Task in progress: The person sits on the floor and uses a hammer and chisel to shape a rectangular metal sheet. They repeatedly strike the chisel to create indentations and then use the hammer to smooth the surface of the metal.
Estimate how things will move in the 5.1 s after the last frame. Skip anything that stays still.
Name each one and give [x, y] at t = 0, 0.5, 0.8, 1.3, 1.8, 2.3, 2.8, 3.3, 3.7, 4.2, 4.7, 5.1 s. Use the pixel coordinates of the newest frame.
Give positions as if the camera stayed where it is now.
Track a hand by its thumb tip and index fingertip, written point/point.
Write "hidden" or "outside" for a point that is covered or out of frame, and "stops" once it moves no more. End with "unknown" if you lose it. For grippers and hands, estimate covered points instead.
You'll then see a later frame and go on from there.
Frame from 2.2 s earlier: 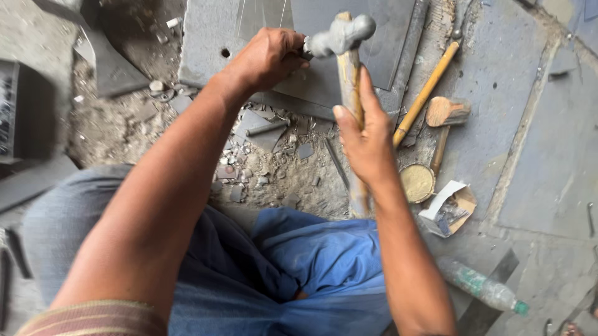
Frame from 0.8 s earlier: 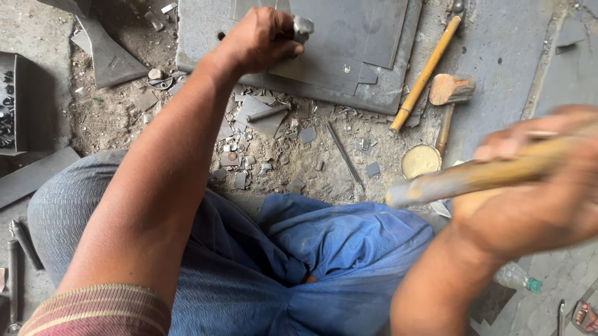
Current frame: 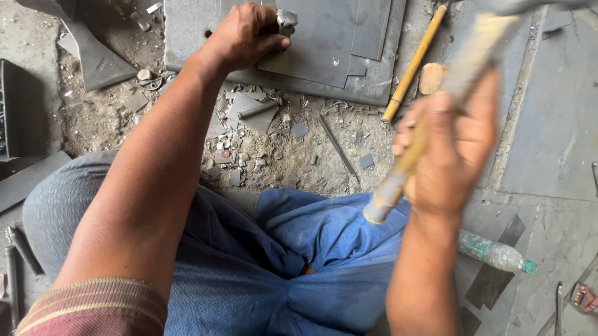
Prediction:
ball-peen hammer with worn wooden handle: [456, 84] [336, 82] [391, 86] [390, 88] [330, 173] [313, 183] [315, 183] [373, 136] [516, 70] [384, 86] [545, 90] [316, 79]
short steel chisel: [284, 26] [284, 27] [284, 19] [291, 34] [271, 21] [249, 7] [256, 8] [256, 10] [266, 26] [256, 13] [260, 17] [258, 25]
left hand: [288, 41]/[280, 36] [286, 43]/[281, 35] [287, 38]/[281, 34] [287, 48]/[280, 41] outside [259, 16]/[260, 8] [265, 24]/[268, 14] [265, 25]/[266, 11] [270, 35]/[272, 19] [265, 26]/[269, 17] [267, 30]/[271, 17] [270, 30]/[270, 12]
right hand: [440, 98]/[485, 53] [326, 90]/[340, 50] [377, 94]/[403, 47] [367, 82]/[379, 56] [330, 157]/[327, 149] [314, 160]/[309, 159] [313, 158]/[308, 153] [366, 136]/[384, 96] [422, 72]/[481, 37] [366, 84]/[392, 35] [519, 97]/[582, 45] [315, 84]/[338, 34]

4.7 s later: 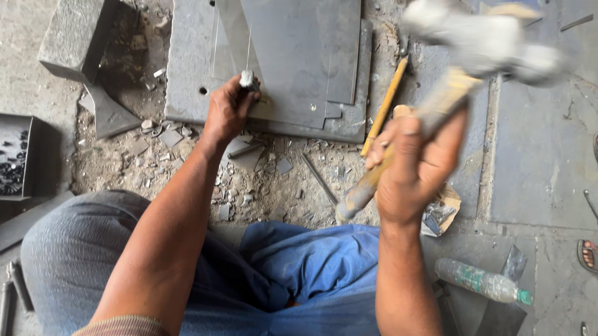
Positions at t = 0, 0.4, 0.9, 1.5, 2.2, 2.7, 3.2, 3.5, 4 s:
ball-peen hammer with worn wooden handle: [435, 112] [288, 125] [289, 203] [282, 187] [292, 192] [375, 162] [471, 154] [490, 134] [410, 130]
short steel chisel: [249, 85] [248, 91] [226, 72] [231, 74] [232, 77] [225, 78] [242, 81] [241, 82] [246, 86]
left hand: [255, 94]/[257, 85] [257, 94]/[256, 81] [238, 81]/[236, 82] [235, 80]/[236, 75] [237, 85]/[238, 80] [231, 87]/[231, 80] [251, 89]/[250, 79] [250, 91]/[248, 75] [254, 95]/[254, 90]
right hand: [414, 118]/[453, 80] [288, 129]/[300, 91] [312, 190]/[303, 192] [286, 186]/[282, 180] [285, 185]/[283, 170] [359, 151]/[379, 139] [451, 130]/[462, 128] [472, 102]/[479, 104] [383, 115]/[390, 111]

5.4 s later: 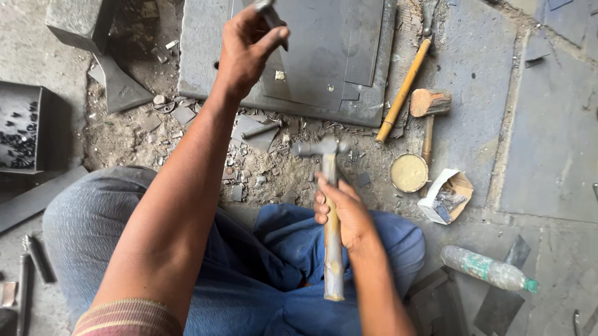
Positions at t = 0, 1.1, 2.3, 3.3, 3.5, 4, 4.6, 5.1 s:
ball-peen hammer with worn wooden handle: [332, 205] [316, 212] [330, 114] [378, 143] [330, 146] [322, 207] [313, 211] [314, 211]
short steel chisel: [272, 19] [306, 55] [298, 66] [303, 65] [301, 58] [290, 16] [302, 49] [307, 50]
left hand: [286, 33]/[280, 13] [308, 68]/[300, 59] [300, 76]/[309, 60] [302, 76]/[307, 66] [301, 64]/[305, 54] [301, 22]/[299, 7] [306, 62]/[299, 49] [307, 64]/[304, 50]
right hand: [324, 181]/[316, 173] [315, 205]/[306, 196] [320, 135]/[335, 120] [340, 142]/[358, 123] [311, 156]/[318, 147] [315, 207]/[308, 197] [317, 189]/[308, 188] [313, 189]/[307, 186]

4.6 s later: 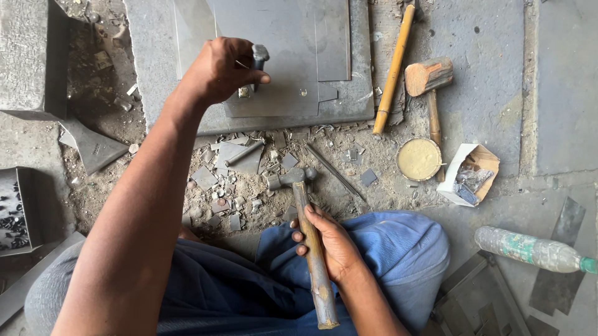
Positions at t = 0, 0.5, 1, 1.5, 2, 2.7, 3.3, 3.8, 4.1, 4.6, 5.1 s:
ball-peen hammer with worn wooden handle: [310, 233] [311, 234] [389, 191] [306, 158] [354, 151] outside [338, 33] [319, 130] [319, 228] [309, 224] [314, 173]
short steel chisel: [258, 65] [263, 65] [264, 70] [259, 66] [246, 50] [246, 65] [246, 63] [231, 46] [216, 45] [210, 82] [207, 85]
left hand: [265, 78]/[255, 66] [267, 80]/[261, 65] [268, 87]/[260, 75] [262, 78]/[261, 65] [249, 61]/[252, 49] [250, 73]/[255, 66] [249, 75]/[252, 70] [236, 54]/[240, 44] [220, 50]/[222, 43] [220, 86]/[219, 81] [226, 90]/[220, 78]
right hand: [309, 210]/[301, 209] [304, 211]/[300, 207] [365, 203]/[402, 162] [285, 158]/[311, 121] [342, 145]/[352, 122] outside [309, 11]/outside [294, 112]/[292, 97] [297, 200]/[297, 193] [297, 194]/[295, 192] [308, 169]/[307, 149]

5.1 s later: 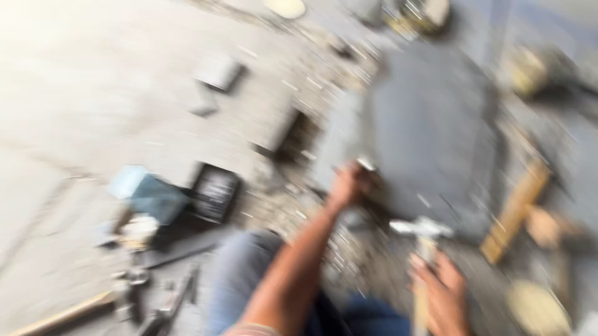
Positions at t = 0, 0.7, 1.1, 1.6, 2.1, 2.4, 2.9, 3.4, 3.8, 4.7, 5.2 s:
ball-peen hammer with worn wooden handle: [423, 271] [427, 191] [409, 321] [404, 319] [407, 322] [407, 321] [407, 320] [408, 321] [408, 313] [418, 325] [400, 313]
short steel chisel: [365, 170] [378, 167] [375, 161] [378, 173] [371, 169] [380, 179] [381, 176] [378, 178] [387, 181] [394, 208] [383, 147]
left hand: [376, 178]/[376, 169] [386, 174]/[386, 166] [394, 169]/[378, 164] [387, 186]/[375, 177] [377, 173]/[374, 171] [380, 179]/[377, 181] [382, 177]/[379, 178] [380, 179]/[373, 177] [384, 181]/[382, 182] [398, 223]/[385, 217] [398, 155]/[390, 140]
right hand: [420, 263]/[424, 247] [412, 183]/[419, 156] [400, 287]/[399, 274] [391, 282]/[402, 278] [392, 283]/[407, 275] [393, 283]/[407, 276] [389, 282]/[409, 274] [387, 284]/[406, 278] [389, 284]/[406, 281] [394, 280]/[411, 280] [435, 219]/[467, 212]

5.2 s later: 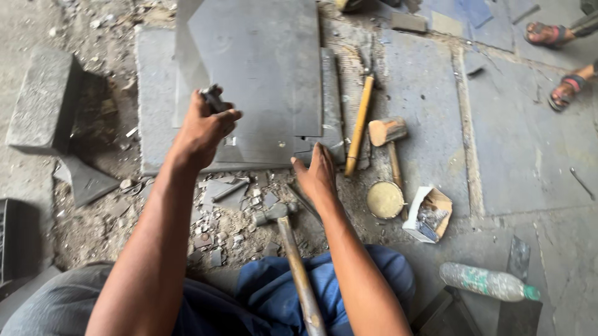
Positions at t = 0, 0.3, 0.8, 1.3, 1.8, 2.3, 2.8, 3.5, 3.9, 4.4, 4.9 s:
ball-peen hammer with worn wooden handle: [294, 261] [294, 261] [294, 261] [291, 266] [297, 266] [447, 160] [318, 171] [297, 165] [319, 194] [379, 179] [379, 161]
short steel chisel: [216, 103] [223, 94] [255, 116] [260, 124] [262, 125] [262, 129] [258, 123] [257, 132] [255, 126] [255, 128] [260, 134]
rectangular grey metal sheet: [250, 73] [234, 84] [227, 102] stops
left hand: [236, 109]/[221, 91] [240, 102]/[233, 87] [257, 129]/[255, 122] [258, 136]/[258, 131] [257, 137]/[258, 129] [257, 140]/[258, 132] [258, 136]/[258, 134] [257, 140]/[257, 132] [257, 135]/[255, 134] [258, 139]/[251, 138] [259, 144]/[250, 144]
right hand: [293, 160]/[316, 142] [280, 162]/[294, 144] [278, 197]/[290, 176] [284, 258]/[283, 236] [292, 243]/[290, 226] [409, 168]/[462, 142] [312, 170]/[326, 136] [301, 162]/[316, 133] [314, 194]/[324, 162] [382, 183]/[400, 153] [330, 164]/[349, 134]

